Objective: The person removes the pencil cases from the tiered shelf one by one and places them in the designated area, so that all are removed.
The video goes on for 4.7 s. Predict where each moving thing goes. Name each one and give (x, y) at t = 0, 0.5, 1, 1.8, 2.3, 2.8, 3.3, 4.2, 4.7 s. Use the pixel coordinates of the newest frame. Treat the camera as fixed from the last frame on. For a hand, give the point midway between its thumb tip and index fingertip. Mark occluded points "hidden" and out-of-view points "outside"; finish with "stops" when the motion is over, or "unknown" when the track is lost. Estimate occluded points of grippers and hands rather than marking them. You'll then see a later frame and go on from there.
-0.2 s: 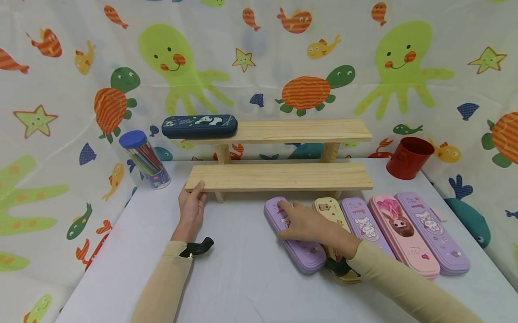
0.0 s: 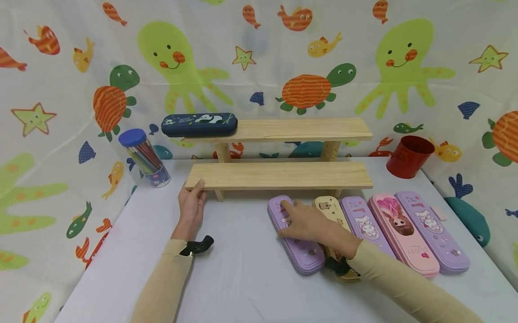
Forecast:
purple cartoon pencil case: (296, 234) (302, 235) (306, 236) stops
navy panda pencil case: (199, 125) (199, 125) (199, 125) (199, 125) (199, 125) (199, 125) (199, 126) (206, 126) (220, 130)
right hand: (275, 219) (278, 218) (283, 218) (267, 190) (244, 153) (230, 133) (220, 124) (223, 132) (233, 131)

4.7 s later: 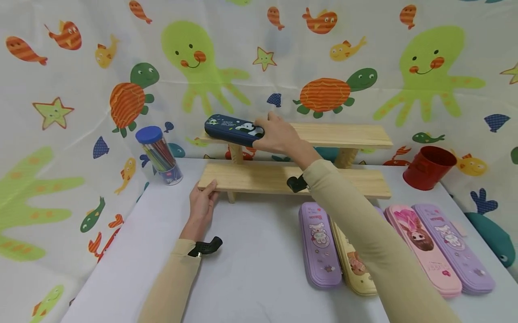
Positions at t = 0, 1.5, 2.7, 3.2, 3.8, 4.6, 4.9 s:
navy panda pencil case: (236, 131) (273, 159) (269, 230) (271, 236) (271, 241) (273, 243) (280, 244)
right hand: (250, 133) (268, 158) (261, 228) (261, 235) (259, 233) (243, 225) (251, 223)

